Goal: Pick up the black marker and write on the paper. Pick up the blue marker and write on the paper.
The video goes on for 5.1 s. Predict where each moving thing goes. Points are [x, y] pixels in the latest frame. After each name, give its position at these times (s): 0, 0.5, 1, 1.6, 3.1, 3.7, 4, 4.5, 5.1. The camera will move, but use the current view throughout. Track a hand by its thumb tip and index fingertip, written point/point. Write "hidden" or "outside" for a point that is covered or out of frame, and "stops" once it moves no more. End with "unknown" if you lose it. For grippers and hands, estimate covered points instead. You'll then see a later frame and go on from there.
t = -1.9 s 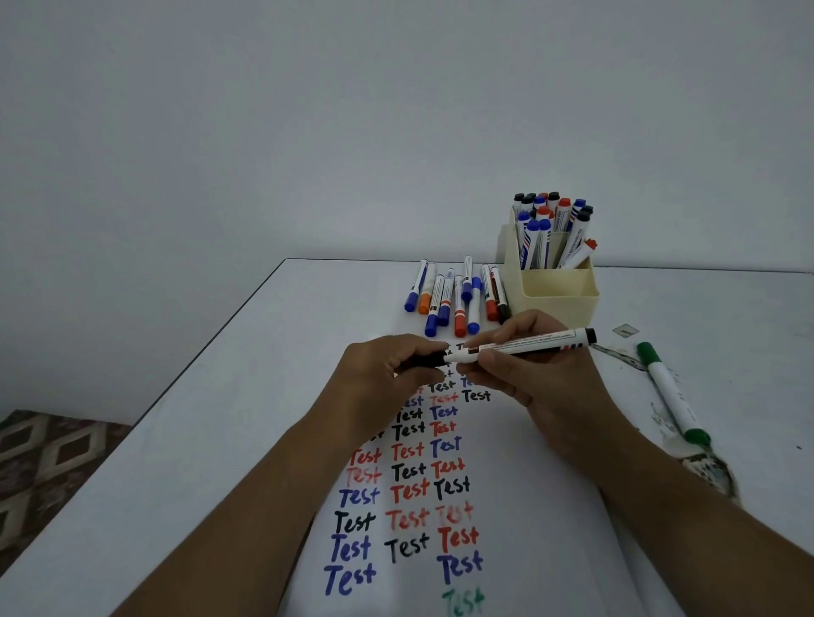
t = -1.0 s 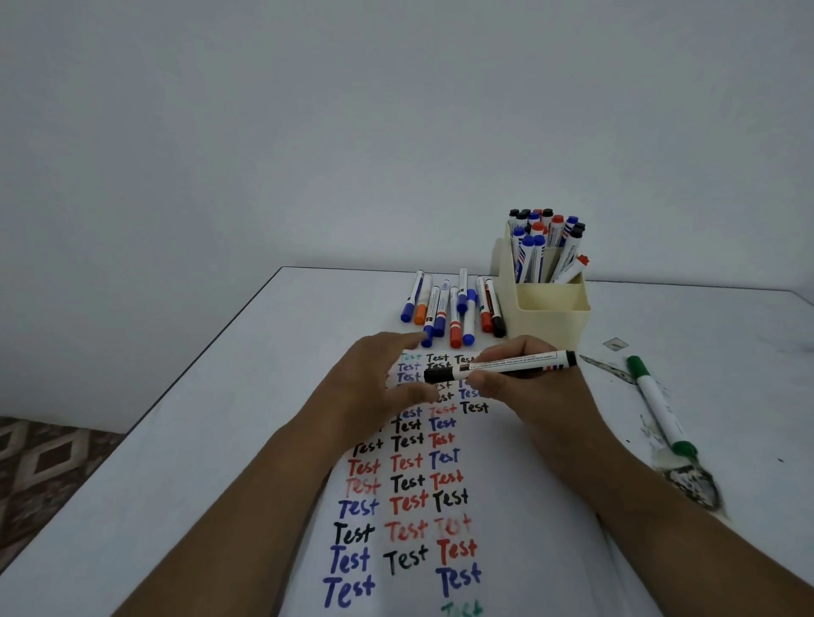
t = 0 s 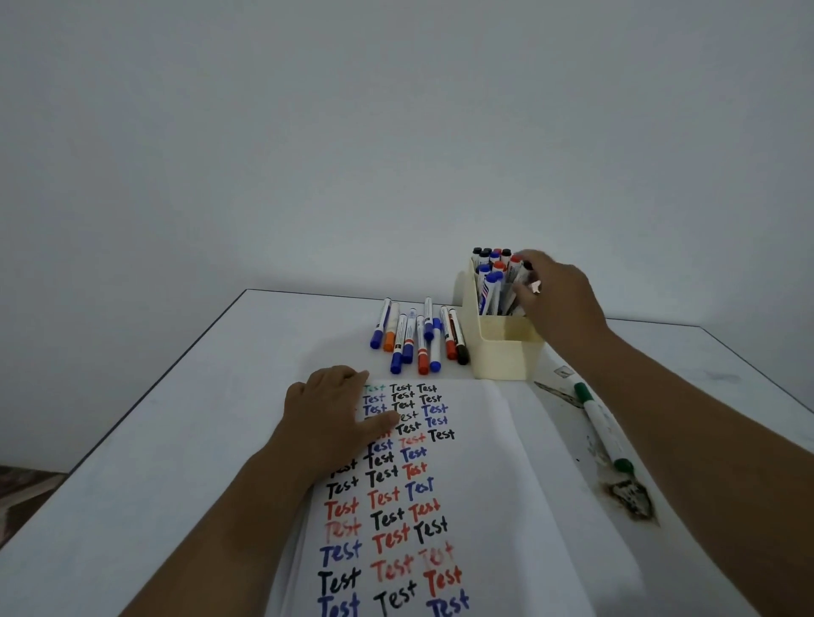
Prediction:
blue marker: [399, 343] [399, 343] [399, 343] [399, 343] [403, 347] [407, 368] [418, 345] [420, 360] [435, 348]
left hand: [397, 410]/[366, 367] [399, 412]/[364, 366] [398, 414]/[363, 371] [395, 415]/[366, 372] [384, 382]/[364, 336] [380, 375]/[381, 365] [392, 377]/[359, 318] [391, 375]/[397, 375] [408, 389]/[390, 346]
right hand: [519, 280]/[521, 246] [450, 476]/[445, 382] outside outside/[385, 605] [412, 334]/[409, 321] [422, 380]/[420, 363] [410, 360]/[414, 340] [407, 373]/[412, 356] [428, 345]/[424, 344]

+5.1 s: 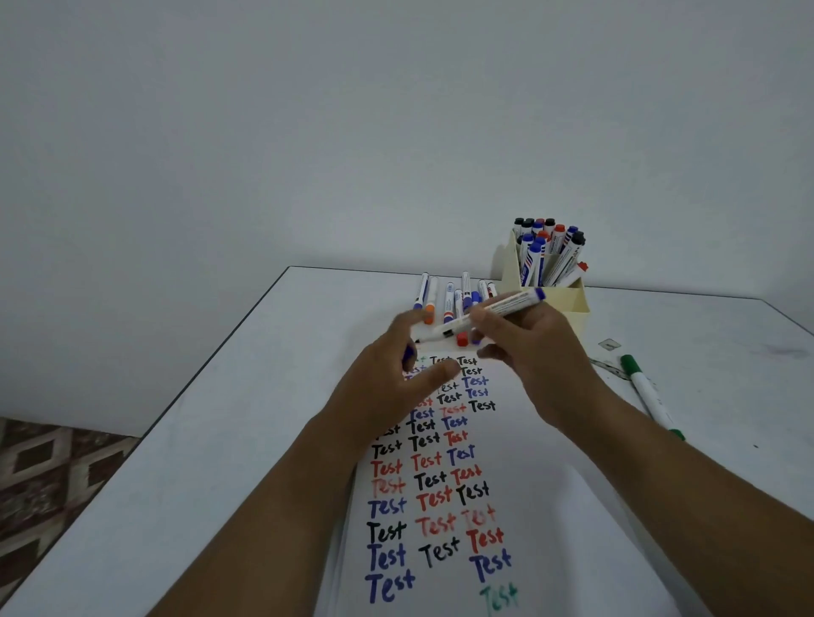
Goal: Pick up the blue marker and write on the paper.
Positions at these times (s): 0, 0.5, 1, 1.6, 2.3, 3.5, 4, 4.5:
blue marker: [481, 317] [472, 338] [468, 345] [465, 345] [470, 349] [538, 356] stops
left hand: [455, 356]/[435, 315] [422, 341]/[432, 323] [423, 349]/[435, 338] [425, 349]/[437, 344] [436, 341]/[444, 332] [456, 391]/[432, 347] stops
right hand: [475, 312]/[470, 312] [493, 343]/[486, 320] [494, 350]/[480, 331] [496, 345]/[483, 343] [496, 357]/[491, 350] [477, 382]/[494, 383] [478, 382]/[497, 383] [481, 383]/[501, 383]

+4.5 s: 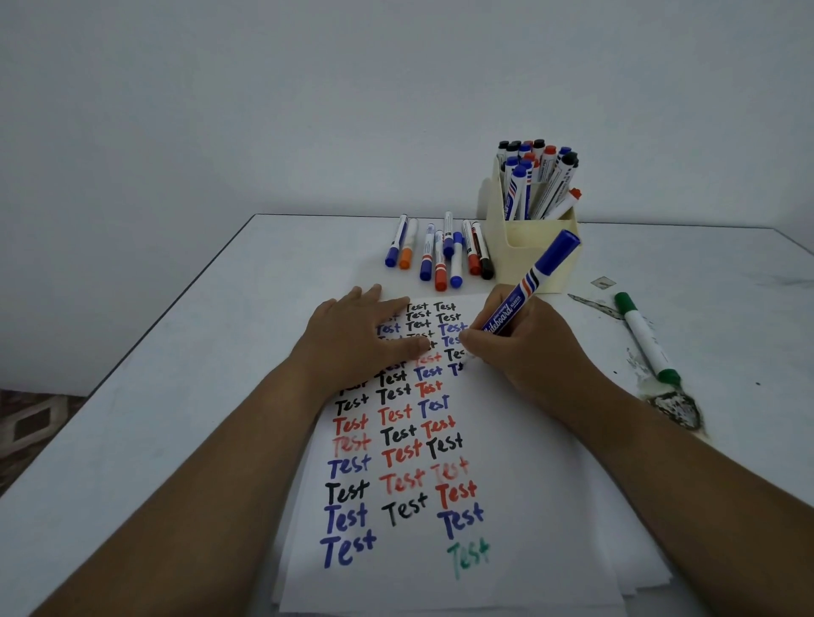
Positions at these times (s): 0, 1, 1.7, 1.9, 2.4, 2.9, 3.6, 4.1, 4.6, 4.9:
blue marker: [521, 294] [528, 286] [511, 287] [465, 315] [486, 346] [496, 329] [504, 292] [493, 310] [495, 301] [545, 257]
left hand: [431, 341]/[404, 296] [430, 342]/[406, 296] [408, 304]/[399, 246] [418, 302]/[416, 233] [440, 331]/[450, 332] [446, 323]/[434, 260] [435, 318]/[447, 257] [419, 308]/[432, 309] [430, 307]/[436, 302] [404, 297]/[387, 277]
right hand: [455, 329]/[475, 327] [467, 331]/[486, 322] [482, 310]/[476, 283] [471, 328]/[439, 313] [486, 340]/[440, 352] [493, 324]/[448, 320] [493, 297]/[495, 283] [461, 318]/[485, 304] [469, 306]/[482, 291] [536, 259]/[606, 192]

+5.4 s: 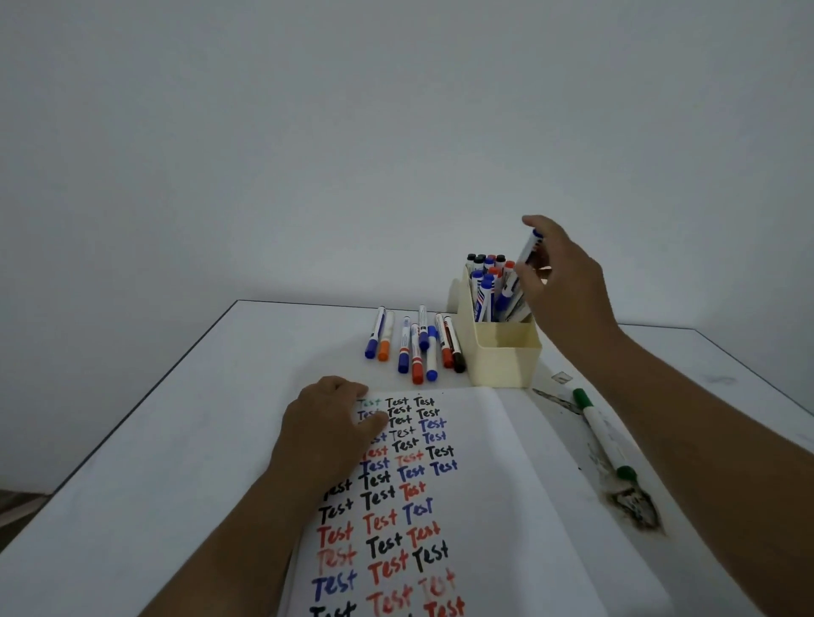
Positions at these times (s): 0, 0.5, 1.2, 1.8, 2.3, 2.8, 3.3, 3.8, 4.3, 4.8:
blue marker: [375, 332] [375, 332] [371, 329] [362, 332] [402, 375] [412, 373] [434, 377] [427, 369] [458, 352] [419, 385]
left hand: [386, 405]/[363, 379] [388, 406]/[359, 369] [373, 400]/[324, 380] [363, 383]/[308, 347] [379, 385]/[373, 373] [407, 403]/[364, 337] [407, 397]/[405, 369] [401, 387]/[409, 376] [374, 384]/[376, 342] [389, 393]/[399, 355]
right hand: [518, 262]/[525, 220] [505, 287]/[500, 246] [379, 361]/[357, 341] [376, 321]/[366, 320] [456, 365]/[442, 359] [422, 386]/[424, 377] [430, 381]/[432, 362] [421, 373]/[423, 363] [445, 357]/[449, 356] [464, 392]/[431, 367]

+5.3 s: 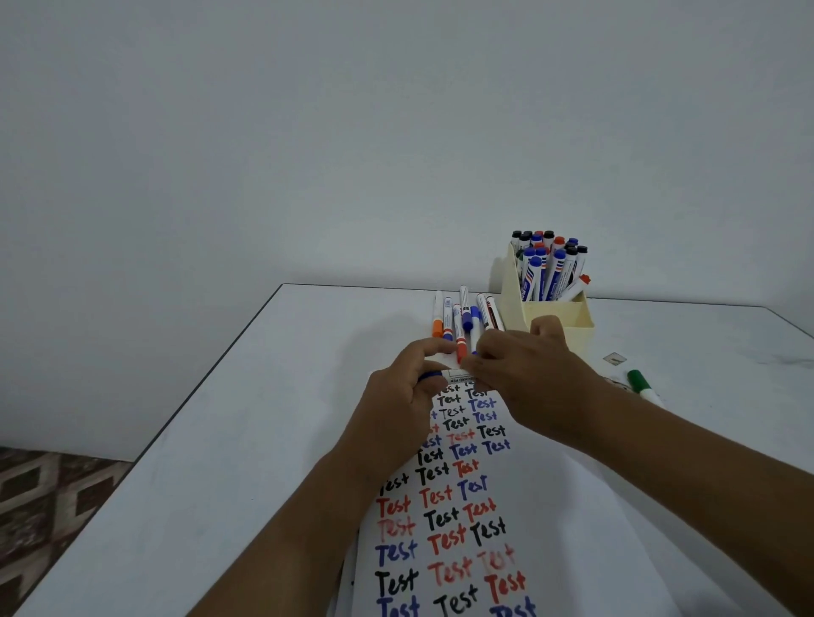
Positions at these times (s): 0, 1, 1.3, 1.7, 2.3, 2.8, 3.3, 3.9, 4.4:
blue marker: [463, 374] [576, 383] [566, 393] [576, 401] [572, 398] [573, 398] [579, 395] [583, 391] [582, 379]
left hand: [436, 373]/[454, 344] [436, 357]/[422, 333] [457, 401]/[423, 354] [457, 407]/[425, 363] [458, 409]/[425, 364] [457, 410]/[425, 365] [458, 409]/[425, 365] [460, 410]/[426, 365] [455, 402]/[424, 356]
right hand: [503, 388]/[472, 368] [514, 369]/[537, 374] [511, 400]/[516, 395] [508, 425]/[525, 419] [501, 423]/[524, 420] [506, 427]/[529, 422] [510, 420]/[534, 419] [519, 423]/[542, 422] [534, 396]/[552, 354]

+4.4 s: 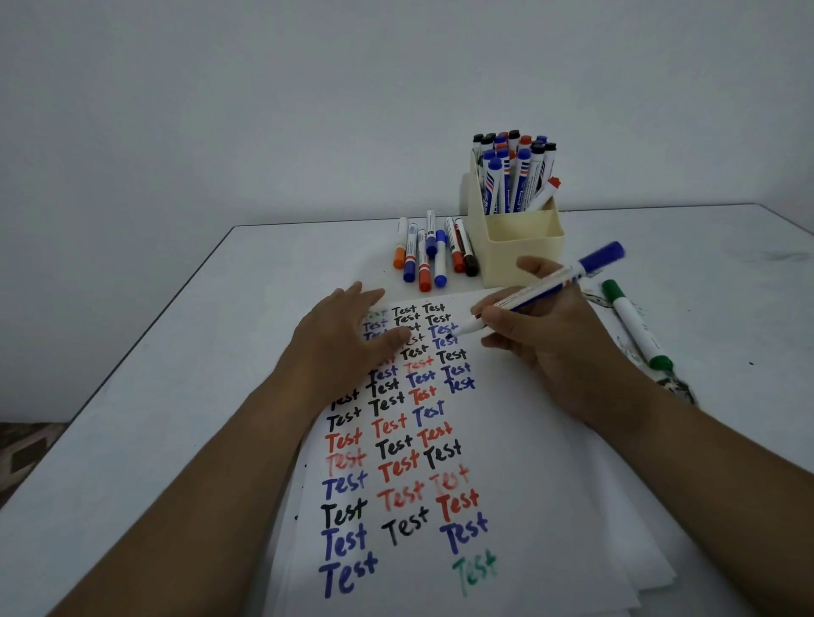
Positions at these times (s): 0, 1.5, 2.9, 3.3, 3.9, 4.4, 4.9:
blue marker: [539, 289] [472, 311] [484, 322] [480, 310] [545, 133] [510, 159] [512, 171]
left hand: [410, 330]/[379, 286] [408, 317]/[407, 264] [427, 328]/[436, 261] [456, 363]/[426, 254] [384, 326]/[352, 292] stops
right hand: [485, 312]/[510, 267] [476, 319]/[453, 302] [461, 334]/[482, 319] [475, 318]/[473, 297] [554, 122]/[570, 58] [508, 156]/[504, 110] [508, 148]/[506, 136]

